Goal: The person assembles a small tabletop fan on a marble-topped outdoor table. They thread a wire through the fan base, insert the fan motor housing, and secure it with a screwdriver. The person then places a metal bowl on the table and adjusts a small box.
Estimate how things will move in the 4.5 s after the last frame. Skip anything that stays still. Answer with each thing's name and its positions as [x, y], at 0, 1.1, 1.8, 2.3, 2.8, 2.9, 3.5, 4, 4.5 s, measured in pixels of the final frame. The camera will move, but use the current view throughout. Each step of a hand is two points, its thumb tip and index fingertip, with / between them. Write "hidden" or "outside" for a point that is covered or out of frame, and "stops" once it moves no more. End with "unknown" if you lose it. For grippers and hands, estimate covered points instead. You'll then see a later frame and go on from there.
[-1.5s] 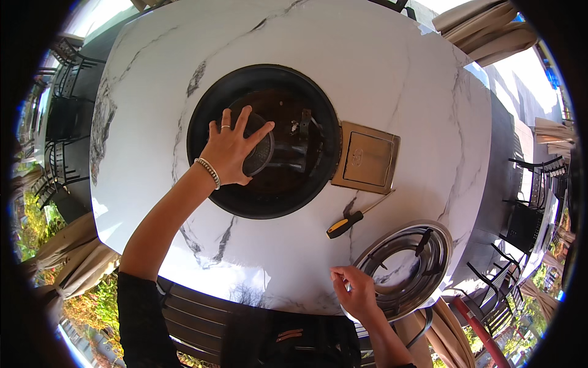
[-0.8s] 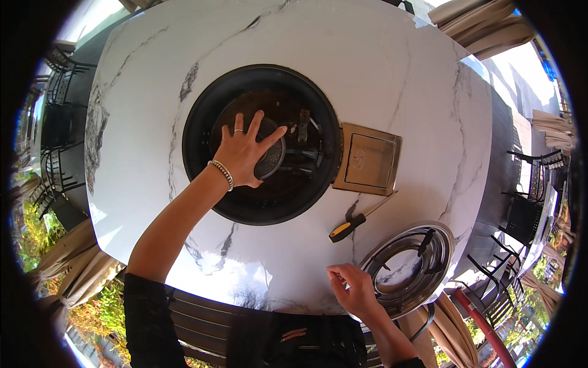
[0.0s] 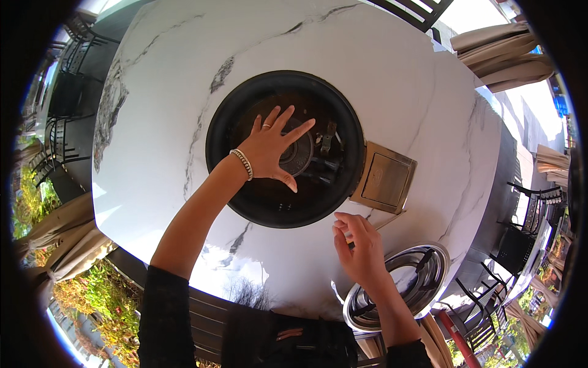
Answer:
left hand: [297, 171]/[309, 118] [255, 132]/[269, 138] [259, 129]/[275, 141] [260, 126]/[275, 131] [261, 128]/[275, 134] [261, 129]/[276, 135] [265, 129]/[278, 136] [258, 129]/[273, 132] [271, 128]/[284, 138]
right hand: [336, 231]/[338, 217] [279, 178]/[283, 122] [284, 181]/[287, 121] [279, 182]/[267, 126] [280, 181]/[267, 126] [280, 181]/[267, 126] [282, 183]/[266, 126] [279, 187]/[273, 126] [292, 180]/[271, 127]

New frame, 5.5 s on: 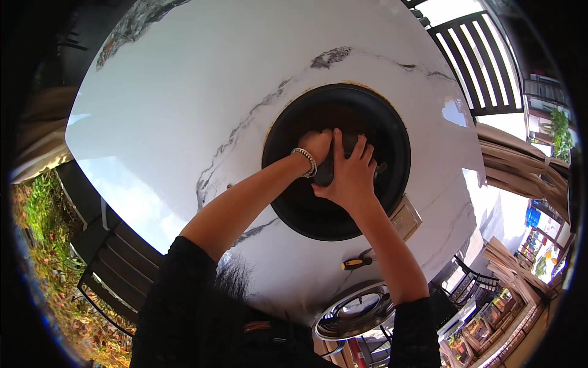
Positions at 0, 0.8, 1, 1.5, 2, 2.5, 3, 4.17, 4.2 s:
round dark metal burner head (motor housing): [341, 163] [340, 164] [343, 165] [358, 154] [353, 155] [358, 153] [360, 151] [348, 160] [349, 160]
left hand: [327, 141]/[323, 141] [327, 138]/[329, 145] [331, 139]/[327, 144] [331, 121]/[342, 129] [336, 114]/[347, 122] [339, 112]/[350, 119] [340, 110]/[350, 117] [343, 117]/[347, 124] [342, 117]/[347, 125]
right hand: [321, 186]/[340, 131] [321, 187]/[337, 132] [322, 190]/[338, 133] [342, 175]/[365, 114] [342, 176]/[351, 116] [348, 169]/[353, 113] [350, 171]/[355, 113] [334, 179]/[348, 121] [335, 178]/[350, 121]

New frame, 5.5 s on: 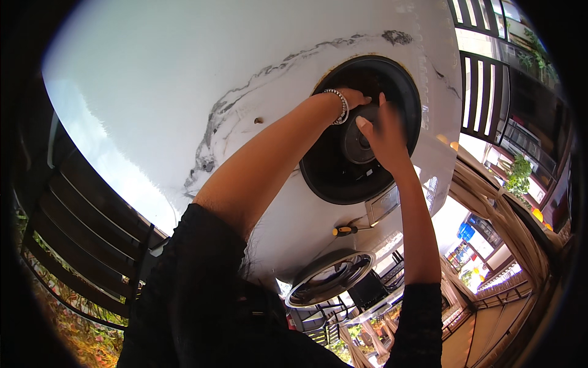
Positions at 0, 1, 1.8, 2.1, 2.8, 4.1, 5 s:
round dark metal burner head (motor housing): [366, 134] [329, 131] [322, 130] [321, 130] [327, 134] [329, 119] [333, 113]
left hand: [375, 100]/[357, 104] [318, 91]/[313, 98] [320, 94]/[313, 102] [321, 95]/[315, 100] [323, 94]/[316, 100] [332, 75]/[327, 79] [330, 69]/[327, 78]
right hand: [357, 123]/[382, 95] [349, 100]/[345, 98] [336, 97]/[328, 101] [335, 99]/[328, 101] [341, 100]/[334, 105] [340, 143]/[322, 147] [343, 127]/[327, 119]

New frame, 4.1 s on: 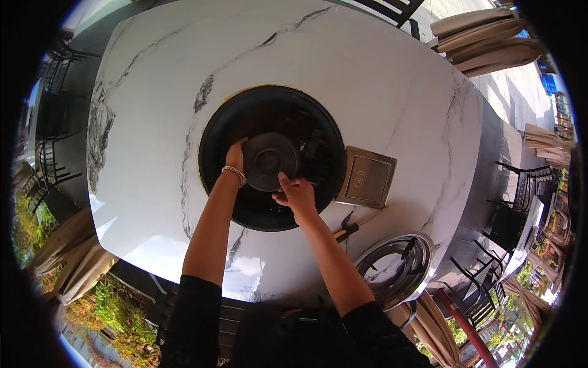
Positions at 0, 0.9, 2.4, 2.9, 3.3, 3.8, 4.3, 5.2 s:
left hand: [241, 137]/[249, 136] [234, 137]/[245, 139] [243, 126]/[245, 150] [253, 215]/[255, 207] [260, 253]/[264, 246] [265, 250]/[270, 246] [296, 207]/[294, 196] [306, 202]/[301, 188]
right hand: [280, 175]/[283, 184] [261, 169]/[261, 168] [286, 254]/[288, 242] [318, 145]/[310, 136] [325, 139]/[326, 139] [315, 167]/[322, 162] [310, 161]/[314, 164] [319, 182]/[317, 180]

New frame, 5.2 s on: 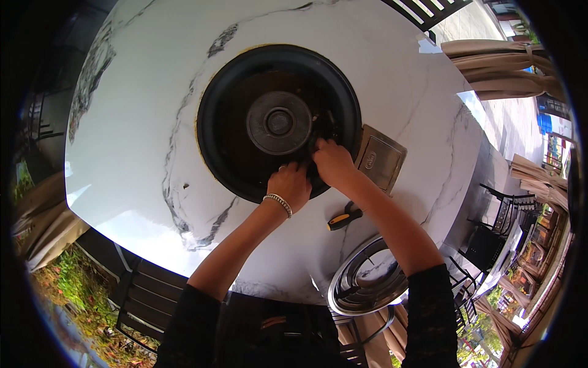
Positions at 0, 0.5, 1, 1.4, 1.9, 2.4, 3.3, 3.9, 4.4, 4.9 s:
black and yellow screwdriver: [354, 215] [354, 215] [354, 215] [354, 215] [354, 215] [354, 215] [353, 214] [364, 229] [332, 193] [324, 183]
left hand: [306, 181]/[302, 166] [305, 169]/[296, 170] [308, 159]/[294, 157] [307, 157]/[289, 154] [307, 157]/[292, 158] [266, 203]/[262, 192] [268, 198]/[263, 198] [292, 184]/[288, 183] [283, 181]/[282, 179] [284, 178]/[281, 176]
right hand: [321, 163]/[319, 161] [321, 163]/[321, 163] [328, 157]/[318, 154] [356, 188]/[349, 175] [336, 213]/[329, 199] [335, 215]/[330, 202] [335, 225]/[347, 223] [353, 242]/[371, 220] [335, 203]/[339, 190] [323, 190]/[328, 179]

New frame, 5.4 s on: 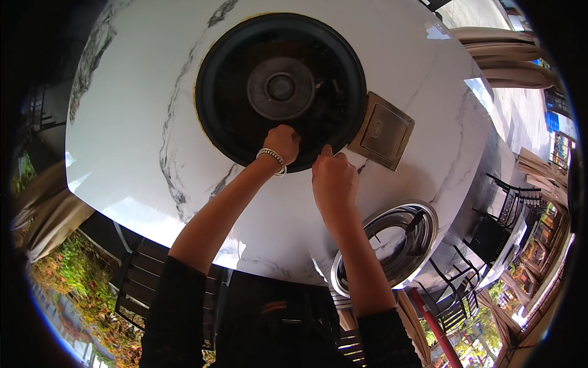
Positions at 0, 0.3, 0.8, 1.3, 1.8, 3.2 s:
left hand: [298, 138]/[295, 140] [299, 136]/[297, 137] [304, 134]/[294, 134] [304, 129]/[302, 132] [304, 136]/[300, 130] [306, 128]/[303, 128]
right hand: [321, 159]/[328, 159] [318, 162]/[325, 161] [331, 154]/[338, 149] [326, 154]/[332, 160] [328, 155]/[333, 150] [327, 157]/[333, 149]

